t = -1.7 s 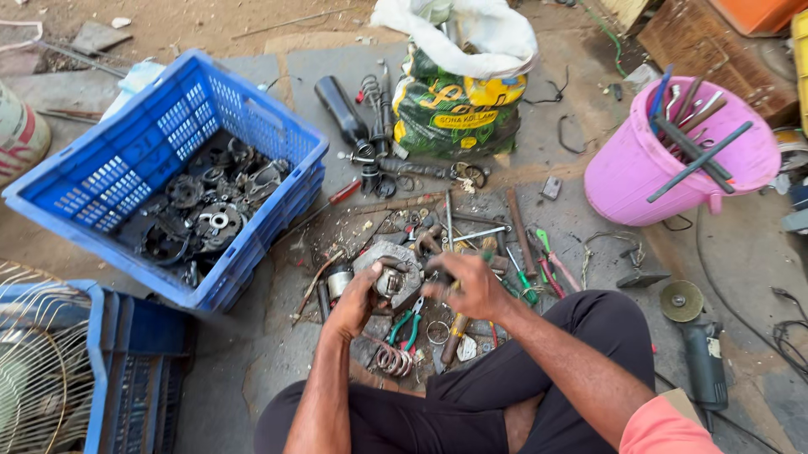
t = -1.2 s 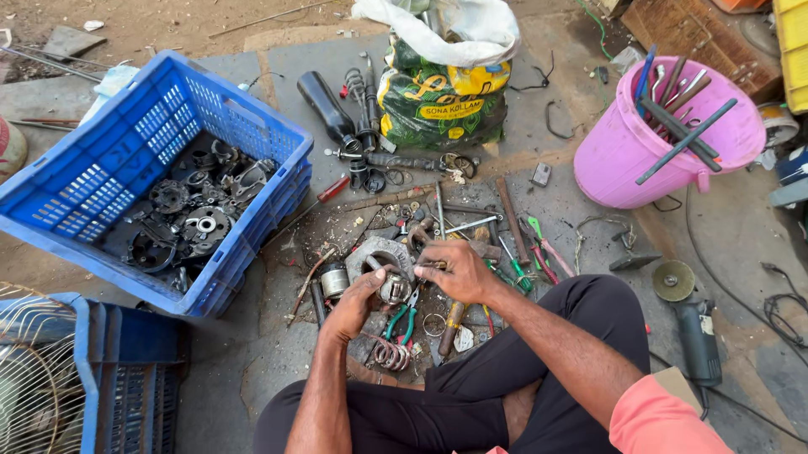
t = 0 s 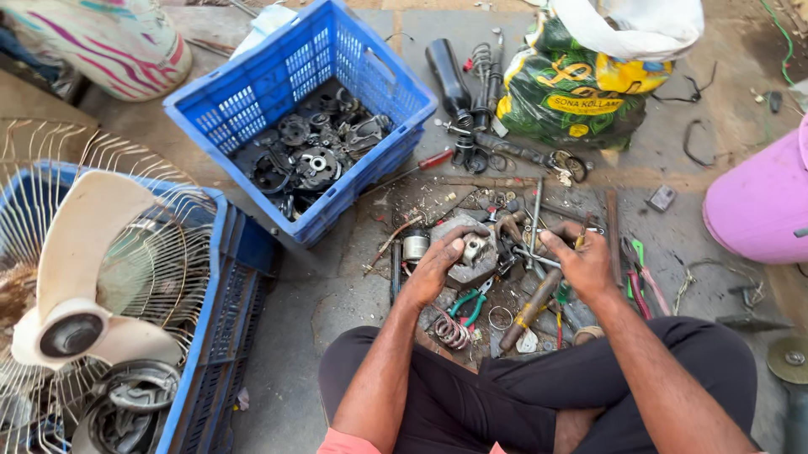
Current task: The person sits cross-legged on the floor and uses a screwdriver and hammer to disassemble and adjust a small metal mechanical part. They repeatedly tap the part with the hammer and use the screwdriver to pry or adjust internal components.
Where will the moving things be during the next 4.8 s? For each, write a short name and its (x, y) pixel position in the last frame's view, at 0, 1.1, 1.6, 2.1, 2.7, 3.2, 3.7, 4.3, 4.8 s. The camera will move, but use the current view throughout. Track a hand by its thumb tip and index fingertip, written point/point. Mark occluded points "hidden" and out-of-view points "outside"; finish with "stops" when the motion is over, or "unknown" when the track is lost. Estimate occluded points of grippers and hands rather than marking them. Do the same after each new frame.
small silver metal piston: (473, 248) (478, 239) (486, 238) (483, 238) (486, 239) (476, 232) (473, 237) (476, 242) (465, 240)
long screwdriver with yellow shaft and green handle: (574, 255) (595, 254) (562, 283) (561, 290) (556, 286) (551, 288) (550, 290) (552, 289) (556, 300)
left hand: (460, 245)/(480, 236) (476, 251)/(476, 222) (482, 257)/(479, 223) (476, 247)/(478, 226) (468, 241)/(480, 238) (457, 234)/(481, 230) (461, 243)/(483, 236) (460, 248)/(484, 232) (476, 259)/(482, 229)
right hand: (544, 235)/(545, 237) (624, 212)/(587, 225) (517, 259)/(516, 254) (504, 269)/(508, 262) (508, 260)/(510, 257) (505, 263)/(507, 257) (504, 262)/(505, 256) (509, 260)/(510, 258) (499, 266)/(505, 267)

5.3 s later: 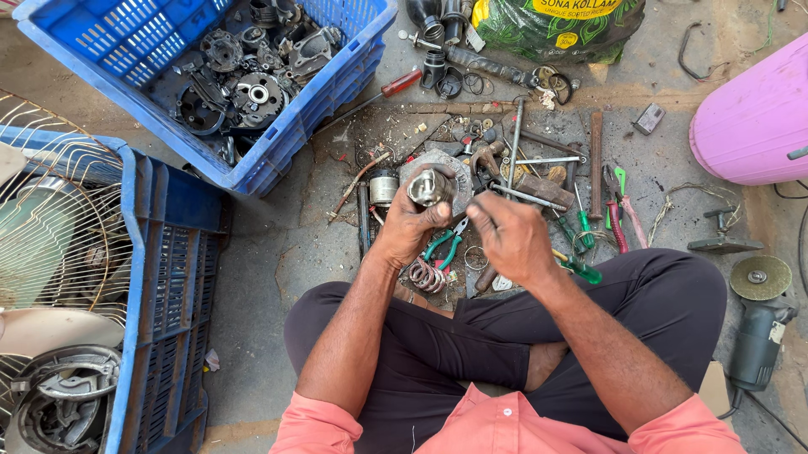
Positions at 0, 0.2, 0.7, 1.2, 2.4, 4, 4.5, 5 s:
small silver metal piston: (429, 188) (430, 189) (427, 188) (430, 193) (445, 200) hidden hidden hidden
left hand: (449, 209)/(452, 177) (449, 212)/(454, 176) (446, 209)/(450, 174) (452, 220)/(458, 179) (460, 226)/(462, 187) (629, 271)/(624, 251) unknown

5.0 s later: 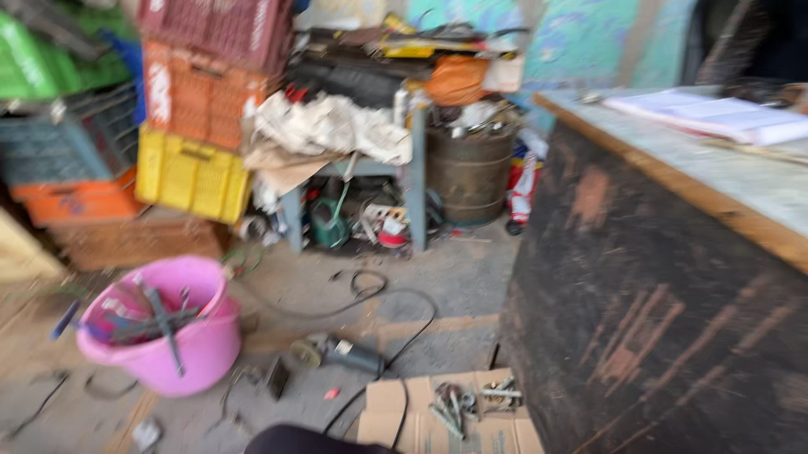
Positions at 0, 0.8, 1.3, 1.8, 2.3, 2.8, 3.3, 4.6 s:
long screwdriver with yellow shaft and green handle: hidden (151, 423) outside outside outside outside outside outside
left hand: (244, 420)/(251, 421) outside outside outside outside outside outside outside
right hand: outside (120, 444)/(121, 436) outside outside outside outside outside outside

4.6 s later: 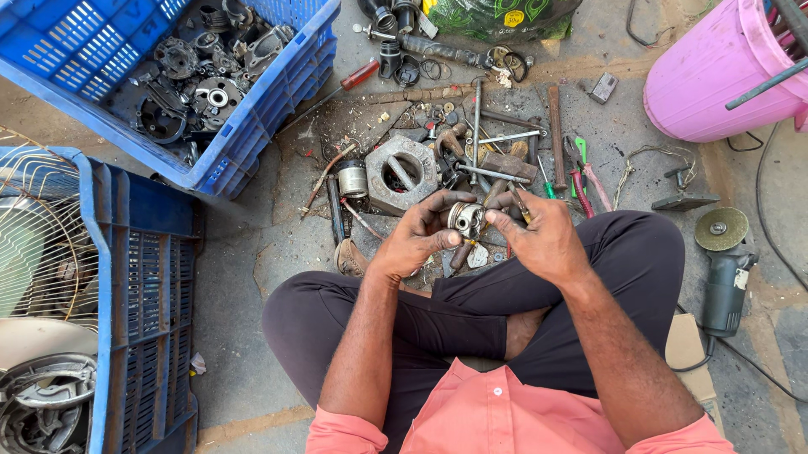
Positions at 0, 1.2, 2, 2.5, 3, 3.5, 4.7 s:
small silver metal piston: (466, 219) (449, 229) (459, 206) (446, 203) (438, 199) (413, 182) (399, 181)
long screwdriver with yellow shaft and green handle: (537, 231) (471, 188) (449, 191) (449, 196) (406, 189) (407, 197) (552, 142)
left hand: (460, 238)/(471, 198) (437, 194)/(447, 221) (456, 232)/(449, 189) (440, 225)/(442, 177) (432, 219)/(432, 181) (401, 197)/(410, 159) (381, 184)/(402, 163)
right hand: (491, 216)/(492, 209) (510, 158)/(512, 152) (542, 146)/(532, 137) (502, 219)/(497, 212) (496, 217)/(487, 208) (497, 233)/(485, 224) (548, 165)/(563, 159)

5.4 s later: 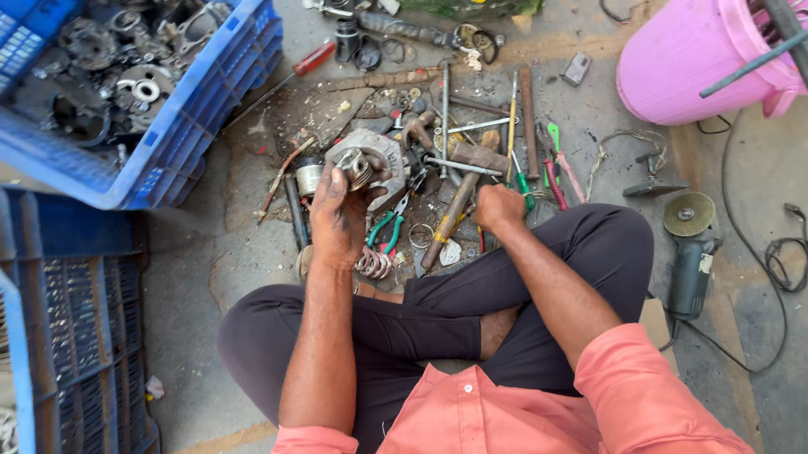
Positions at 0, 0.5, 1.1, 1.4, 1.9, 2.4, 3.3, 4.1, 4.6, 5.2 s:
small silver metal piston: (357, 166) (367, 148) (372, 151) (364, 152) (382, 155) (388, 156) (389, 157) (385, 152) (385, 162) (390, 166)
long-nose pliers with red and yellow handles: (481, 224) (480, 182) (394, 227) (408, 233) (382, 219) (397, 210) (433, 206) (443, 199) (438, 212) (435, 214)
left hand: (335, 169)/(355, 162) (350, 147)/(369, 129) (344, 143)/(384, 144) (336, 140)/(376, 139) (357, 152)/(381, 135) (378, 157)/(377, 136) (389, 161)/(391, 139) (390, 161)/(383, 137) (398, 167)/(389, 142) (401, 168)/(404, 155)
right hand: (479, 214)/(484, 205) (482, 174)/(481, 169) (434, 226)/(395, 212) (465, 226)/(446, 203) (419, 240)/(392, 221) (424, 231)/(408, 230) (446, 215)/(461, 219) (434, 208)/(447, 211) (437, 217)/(447, 215) (436, 218)/(446, 214)

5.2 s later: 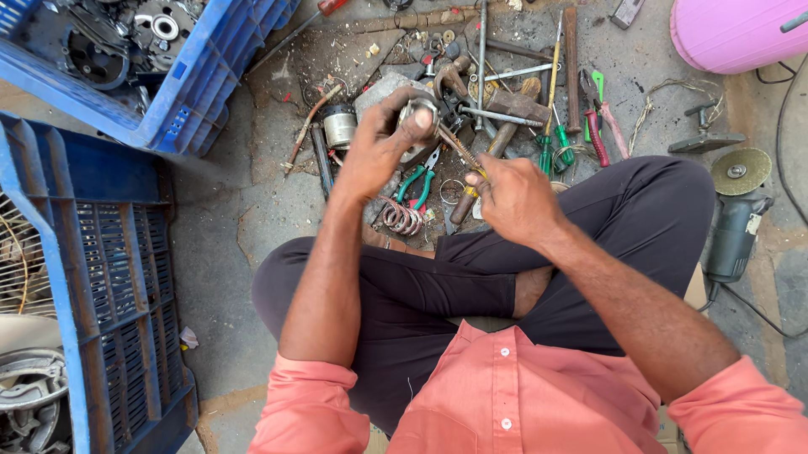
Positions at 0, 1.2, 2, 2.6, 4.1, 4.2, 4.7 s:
small silver metal piston: (419, 117) (411, 131) (412, 135) (395, 110) (443, 140) (449, 124) (432, 133)
long-nose pliers with red and yellow handles: (471, 161) (492, 126) (478, 162) (507, 148) (531, 129) stops
left hand: (431, 118)/(434, 105) (378, 96)/(429, 126) (409, 133)/(418, 113) (357, 112)/(394, 90) (354, 85)/(363, 72) (345, 84)/(354, 69) (338, 84)/(345, 67)
right hand: (469, 176)/(480, 172) (491, 146)/(491, 149) (493, 179)/(493, 166) (510, 159)/(516, 135) (446, 154)/(448, 114) (446, 143)/(453, 104) (439, 151)/(446, 113)

